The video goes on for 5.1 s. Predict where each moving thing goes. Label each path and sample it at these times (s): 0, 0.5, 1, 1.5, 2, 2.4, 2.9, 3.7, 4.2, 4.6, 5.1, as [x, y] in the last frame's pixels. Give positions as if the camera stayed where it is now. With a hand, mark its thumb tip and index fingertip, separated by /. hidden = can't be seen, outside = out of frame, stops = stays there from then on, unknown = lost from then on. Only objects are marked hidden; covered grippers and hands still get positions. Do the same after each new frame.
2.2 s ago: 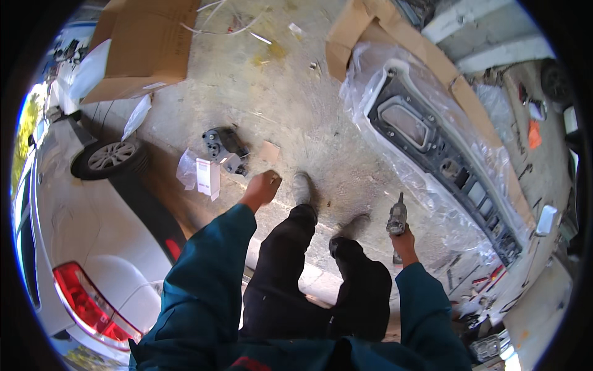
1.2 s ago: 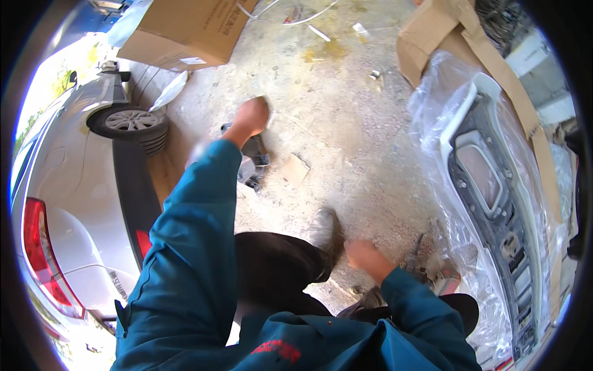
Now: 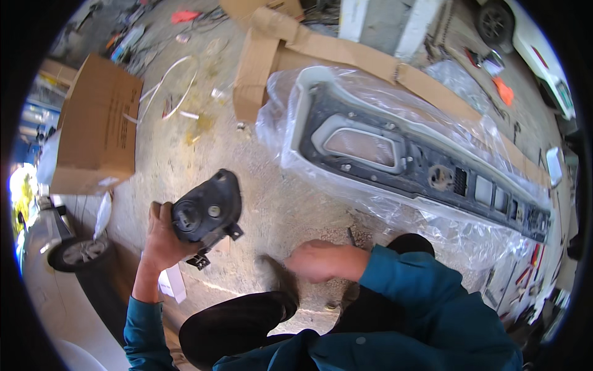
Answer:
black fog light housing: [208, 213] [385, 133] [382, 141] [384, 150] [395, 164] [397, 169] [390, 146] [378, 136] [380, 140] [382, 140] [386, 141]
left hand: [195, 243]/[175, 209] [364, 146]/[368, 96] [368, 148]/[373, 108] [383, 128]/[358, 96] [375, 137]/[412, 137] [380, 143]/[412, 138] [369, 143]/[386, 117] [353, 135]/[363, 99] [354, 145]/[361, 110] [360, 149]/[371, 107] [380, 139]/[378, 108]
right hand: [310, 272]/[309, 270] [335, 251]/[336, 240] [382, 235]/[387, 227] [390, 204]/[397, 187] [396, 209]/[403, 192] [404, 217]/[403, 205] [407, 215]/[404, 206] [410, 221]/[407, 210] [410, 220]/[407, 209] [408, 220]/[405, 212] [406, 216]/[400, 213]

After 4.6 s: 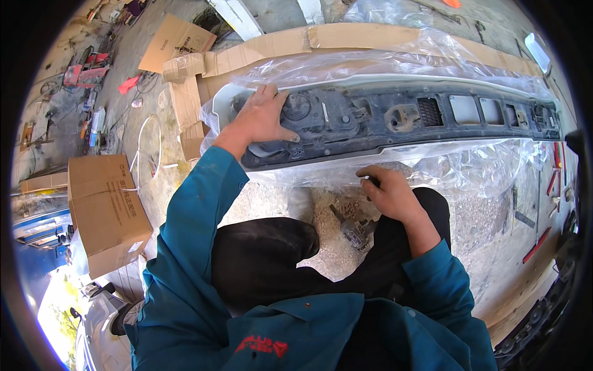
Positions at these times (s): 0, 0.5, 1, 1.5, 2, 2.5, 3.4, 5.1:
black fog light housing: [315, 115] [317, 115] [317, 115] [318, 116] [315, 118] [306, 127] [312, 132] [313, 126]
left hand: [291, 137]/[285, 93] [301, 120]/[290, 91] [300, 110]/[278, 106] [301, 106]/[276, 104] [300, 100]/[277, 95] [296, 113]/[311, 100] [327, 119]/[300, 111] [310, 122]/[305, 107]
right hand: [365, 183]/[361, 175] [362, 180]/[358, 177] [365, 183]/[361, 179] [362, 185]/[359, 179] [377, 184]/[374, 177] [377, 186]/[373, 180] [375, 186]/[370, 181] [346, 143]/[357, 128]

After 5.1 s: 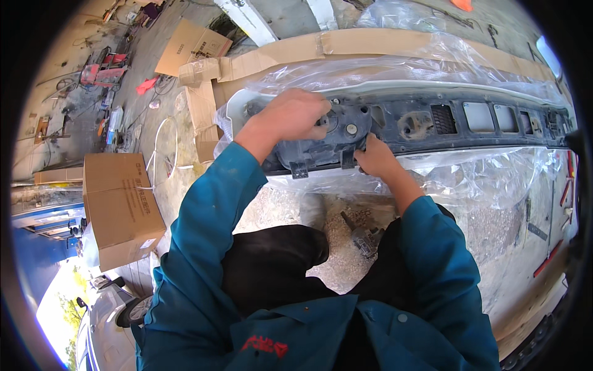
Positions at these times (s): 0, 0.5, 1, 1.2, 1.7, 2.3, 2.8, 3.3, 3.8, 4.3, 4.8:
black fog light housing: [324, 133] [322, 133] [323, 131] [321, 132] [316, 129] [316, 129] [310, 133] [338, 122] [331, 140] [332, 139] [317, 131]
left hand: [320, 129]/[315, 114] [332, 125]/[326, 107] [314, 129]/[315, 110] [302, 126]/[301, 105] [302, 186]/[312, 203] [291, 162]/[313, 169] [363, 179]/[369, 203] [352, 181]/[356, 209] [359, 183]/[357, 212] [365, 205]/[357, 223] [362, 211]/[350, 230]
right hand: [357, 150]/[369, 135] [352, 147]/[364, 142] [344, 155]/[359, 146] [343, 156]/[356, 147] [348, 178]/[347, 173] [308, 210]/[298, 191] [328, 146]/[300, 107] [322, 106]/[346, 79] [339, 144]/[343, 97] [364, 136]/[321, 104] [341, 136]/[326, 95]

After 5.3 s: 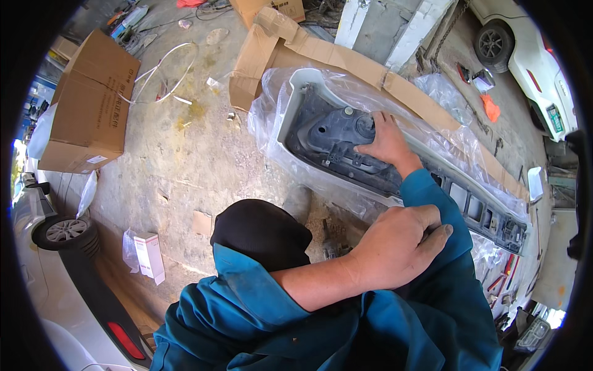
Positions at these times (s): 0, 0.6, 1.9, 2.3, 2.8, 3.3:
black fog light housing: [347, 135] [343, 137] [339, 136] [338, 137] [340, 136] [363, 140]
left hand: [447, 230]/[423, 239] [449, 234]/[424, 242] [446, 244]/[424, 251] [447, 245]/[425, 253] [452, 251]/[430, 255] [408, 233]/[404, 225]
right hand: [361, 149]/[375, 114] [359, 152]/[372, 118] [354, 152]/[368, 116] [354, 153]/[368, 118] [352, 154]/[367, 114] [387, 204]/[369, 206]

